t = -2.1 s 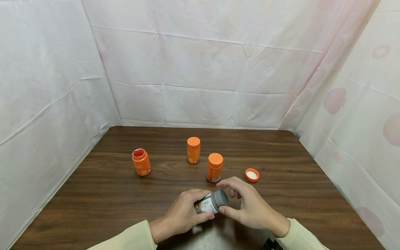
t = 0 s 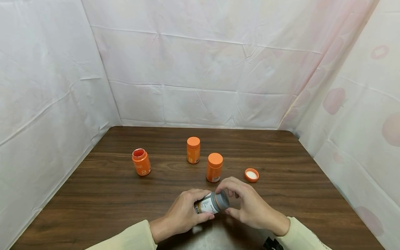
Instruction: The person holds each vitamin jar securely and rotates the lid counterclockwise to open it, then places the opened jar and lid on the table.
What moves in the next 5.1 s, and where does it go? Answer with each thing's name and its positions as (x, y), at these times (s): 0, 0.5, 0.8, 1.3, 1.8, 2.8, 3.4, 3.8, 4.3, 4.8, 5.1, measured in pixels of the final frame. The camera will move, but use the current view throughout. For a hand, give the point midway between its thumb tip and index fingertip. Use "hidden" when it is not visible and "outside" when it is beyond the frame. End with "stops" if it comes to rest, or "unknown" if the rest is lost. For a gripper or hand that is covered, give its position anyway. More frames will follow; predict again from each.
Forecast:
gray lid with orange interior: (223, 200) (222, 198) (221, 197) (221, 197) (223, 198) (228, 198) (230, 198) (232, 197) (235, 196) (240, 192) (243, 190)
left hand: (214, 209) (213, 208) (213, 207) (214, 207) (214, 207) (213, 206) (212, 205) (212, 205) (212, 205) (210, 204) (208, 202)
right hand: (221, 204) (216, 199) (217, 196) (217, 199) (219, 202) (226, 202) (230, 201) (232, 200) (235, 198) (240, 195) (243, 194)

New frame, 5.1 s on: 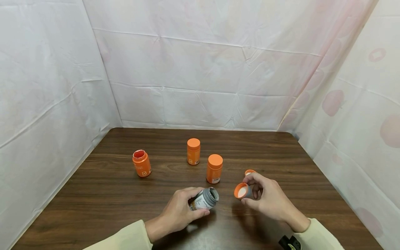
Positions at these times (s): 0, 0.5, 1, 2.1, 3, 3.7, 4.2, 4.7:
gray vitamin jar with white label: (205, 200) (200, 197) (196, 194) (193, 193) (190, 190) (185, 187) (176, 181) (162, 176)
gray lid with orange interior: (242, 191) (249, 186) (258, 179) (267, 171) (266, 174) stops
left hand: (208, 203) (202, 199) (199, 197) (195, 196) (193, 194) (188, 190) (177, 182) (162, 176)
right hand: (243, 194) (250, 190) (259, 182) (268, 173) (270, 177) (271, 176) (266, 176) (257, 176)

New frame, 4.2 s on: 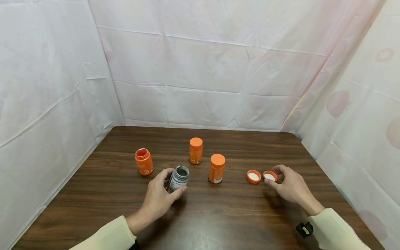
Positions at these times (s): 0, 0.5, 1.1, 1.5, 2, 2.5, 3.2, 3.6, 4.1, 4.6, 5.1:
gray vitamin jar with white label: (179, 180) (164, 175) (156, 174) (152, 174) (143, 175) (138, 177) stops
left hand: (180, 181) (165, 175) (155, 174) (150, 174) (141, 173) (134, 175) (135, 168) (142, 163) (159, 163) (172, 165) (183, 166)
right hand: (268, 177) (260, 177) (250, 185) (243, 195) (241, 199) (240, 201) (240, 201) (241, 201) (240, 200) (238, 201) (237, 203)

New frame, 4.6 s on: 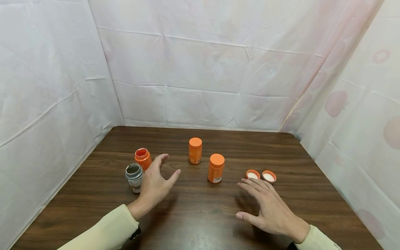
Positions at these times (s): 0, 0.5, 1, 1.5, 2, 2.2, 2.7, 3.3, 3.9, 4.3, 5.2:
orange vitamin jar with orange lid: (195, 151) (195, 151) (195, 151) (195, 151) (195, 151) (195, 151) (195, 150) (195, 150) (194, 152) (192, 154) (190, 161)
left hand: (172, 164) (182, 166) (186, 163) (189, 159) (190, 154) (190, 152) (193, 150) (194, 149) (193, 149) (193, 151) (190, 157)

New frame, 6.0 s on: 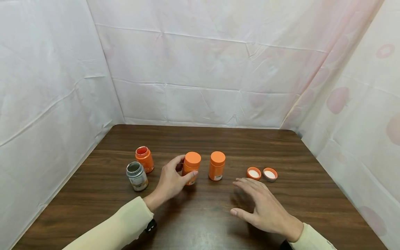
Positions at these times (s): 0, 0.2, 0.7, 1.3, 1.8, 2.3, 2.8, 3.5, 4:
orange vitamin jar with orange lid: (191, 168) (192, 172) (194, 177) (200, 183) (204, 187) (209, 190) (213, 194) (218, 196) (218, 196)
left hand: (192, 166) (193, 169) (196, 175) (203, 183) (207, 189) (211, 194) (216, 197) (220, 201) (220, 201)
right hand: (232, 199) (231, 198) (231, 198) (232, 197) (230, 197) (228, 196) (226, 195) (223, 194) (221, 195)

